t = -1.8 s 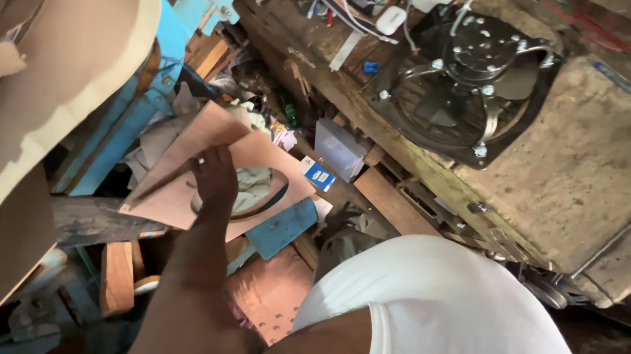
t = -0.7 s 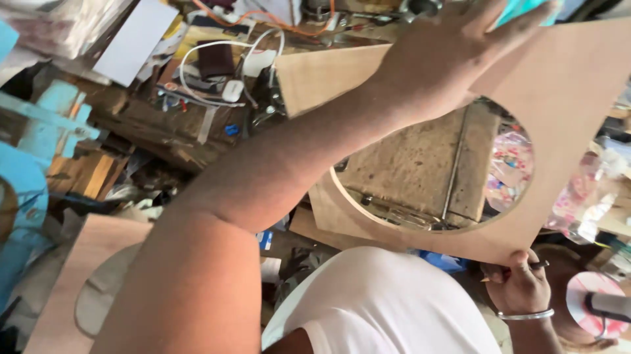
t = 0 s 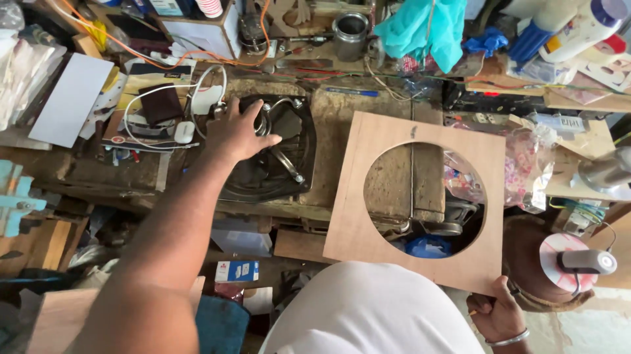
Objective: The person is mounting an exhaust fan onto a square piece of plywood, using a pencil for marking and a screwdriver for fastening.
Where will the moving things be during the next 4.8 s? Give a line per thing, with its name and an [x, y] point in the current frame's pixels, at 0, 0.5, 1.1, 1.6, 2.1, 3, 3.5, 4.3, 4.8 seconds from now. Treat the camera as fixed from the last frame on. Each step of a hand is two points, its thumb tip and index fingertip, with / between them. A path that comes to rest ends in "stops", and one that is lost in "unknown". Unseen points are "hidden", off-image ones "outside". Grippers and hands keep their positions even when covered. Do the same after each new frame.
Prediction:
square plywood panel with round hole: [424, 200] [409, 191] [385, 185] [361, 172] [354, 172] [354, 173] [355, 172] [346, 176] [346, 176]
black exhaust fan: [264, 146] [268, 141] [267, 145] [338, 172] [351, 173] stops
left hand: [278, 142]/[258, 99] [276, 135]/[252, 86] [267, 132]/[250, 91] [361, 166]/[353, 116] [377, 171]/[373, 121] [301, 173]/[287, 168] [304, 179]/[293, 181] [300, 169]/[287, 169] [299, 170]/[287, 172]
right hand: [503, 278]/[486, 273] [486, 264]/[475, 265] [461, 251]/[458, 258] [423, 235]/[419, 245] [420, 237]/[417, 245] [416, 241]/[426, 224] [419, 238]/[429, 222] [402, 188]/[419, 181] [404, 187]/[418, 175]

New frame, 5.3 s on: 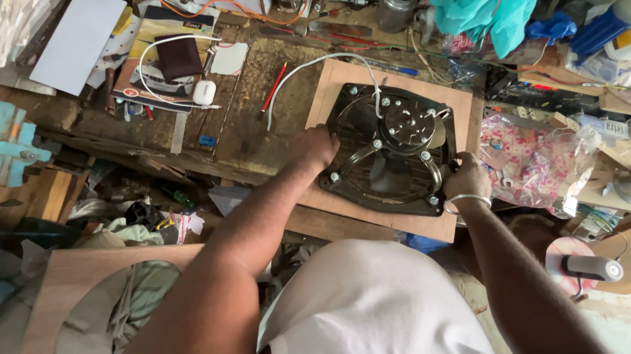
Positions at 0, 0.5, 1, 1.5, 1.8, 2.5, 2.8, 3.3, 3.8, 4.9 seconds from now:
red pencil: hidden hidden hidden hidden hidden hidden hidden hidden [495, 269] [459, 181]
left hand: [335, 135]/[322, 137] [335, 133]/[322, 136] [331, 132]/[320, 132] [334, 137]/[320, 133] [334, 139]/[319, 133] [334, 137]/[317, 137] [303, 177]/[286, 173] [307, 197]/[288, 186] [320, 155]/[304, 147] [337, 144]/[322, 136]
right hand: [444, 168]/[459, 157] [442, 167]/[457, 155] [445, 168]/[459, 155] [443, 169]/[455, 153] [442, 168]/[454, 152] [452, 176]/[463, 166] [446, 230]/[451, 218] [452, 234]/[462, 218] [530, 244]/[485, 261] [444, 181]/[456, 165]

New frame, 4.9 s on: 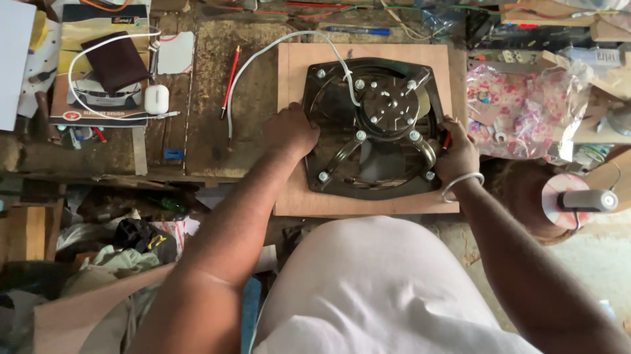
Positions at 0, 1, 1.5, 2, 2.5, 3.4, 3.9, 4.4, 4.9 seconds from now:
red pencil: [447, 141] [444, 143] [443, 141] [443, 141] [444, 141] [448, 142] [478, 171] [455, 185] [443, 183]
left hand: [312, 123]/[294, 116] [309, 122]/[292, 114] [309, 122]/[293, 115] [309, 120]/[294, 116] [311, 120]/[295, 115] [313, 122]/[294, 114] [311, 113]/[290, 111] [443, 95]/[414, 65] [430, 110]/[415, 76]
right hand: [430, 143]/[441, 124] [431, 142]/[441, 131] [431, 143]/[440, 129] [431, 141]/[441, 129] [430, 141]/[442, 131] [436, 142]/[446, 127] [463, 171]/[463, 169] [446, 185]/[448, 183] [442, 181]/[441, 185]

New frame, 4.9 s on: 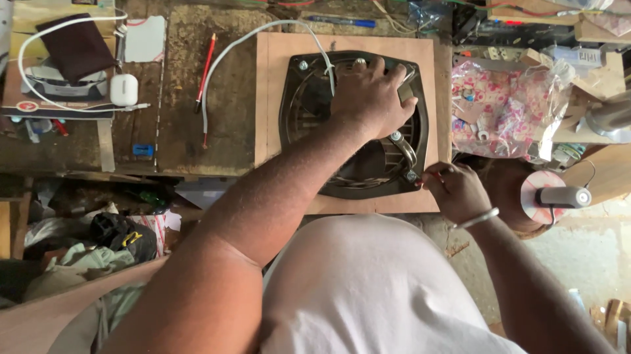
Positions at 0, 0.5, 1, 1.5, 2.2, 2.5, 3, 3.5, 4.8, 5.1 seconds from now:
red pencil: [426, 180] [423, 179] [421, 186] [423, 180] [437, 186] [427, 176] [461, 92] [426, 55] [423, 45] [425, 62]
left hand: [413, 105]/[397, 68] [399, 99]/[396, 66] [396, 102]/[395, 66] [398, 101]/[397, 62] [396, 99]/[394, 64] [398, 97]/[394, 63] [401, 97]/[394, 66] [401, 96]/[391, 65] [404, 96]/[393, 58] [400, 101]/[389, 70]
right hand: [425, 177]/[424, 181] [417, 182]/[417, 183] [420, 193]/[418, 194] [423, 181]/[420, 181] [432, 185]/[433, 185] [419, 173]/[418, 176] [457, 88]/[454, 91] [428, 44]/[425, 55] [422, 41]/[418, 47] [420, 65]/[419, 61]

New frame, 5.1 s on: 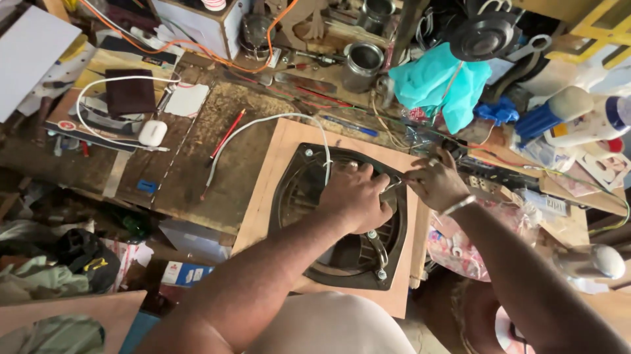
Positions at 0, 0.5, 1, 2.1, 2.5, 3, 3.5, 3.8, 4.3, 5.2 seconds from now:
red pencil: [412, 179] [407, 172] [328, 128] [307, 134] hidden hidden hidden [331, 119] [425, 236] hidden
left hand: [385, 207]/[380, 179] [383, 204]/[378, 178] [381, 199]/[383, 167] [377, 192]/[379, 163] [376, 191]/[376, 163] [377, 188]/[376, 160] [375, 189]/[376, 164] [381, 195]/[382, 168] [388, 208]/[385, 173] [392, 205]/[389, 175]
right hand: [407, 180]/[407, 177] [408, 175]/[407, 173] [330, 129]/[325, 128] [314, 137]/[304, 136] [302, 143]/[303, 141] [297, 139]/[297, 137] [298, 135]/[300, 136] [333, 118]/[329, 113] [443, 233]/[428, 238] [286, 255]/[289, 255]

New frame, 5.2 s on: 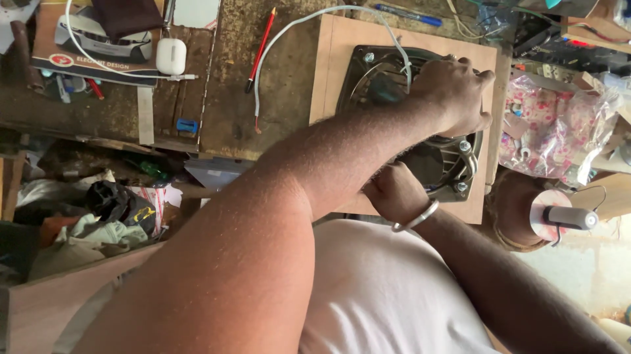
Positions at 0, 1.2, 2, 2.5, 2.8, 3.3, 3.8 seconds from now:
black exhaust fan: [407, 123] [407, 123] [407, 123] [407, 123] [416, 130] [430, 69] [282, 69]
red pencil: hidden hidden [385, 196] [494, 228] [505, 226] [514, 236] hidden
left hand: [484, 116]/[478, 78] [477, 120]/[473, 78] [482, 122]/[478, 78] [458, 169]/[481, 99] [420, 162]/[480, 107] [409, 68]/outside [285, 79]/[308, 11]
right hand: [357, 181]/[357, 180] [333, 182]/[321, 165] [376, 200]/[366, 186] [496, 229]/[487, 218] [505, 231]/[499, 217] [516, 228]/[500, 232] [474, 200]/[469, 207]

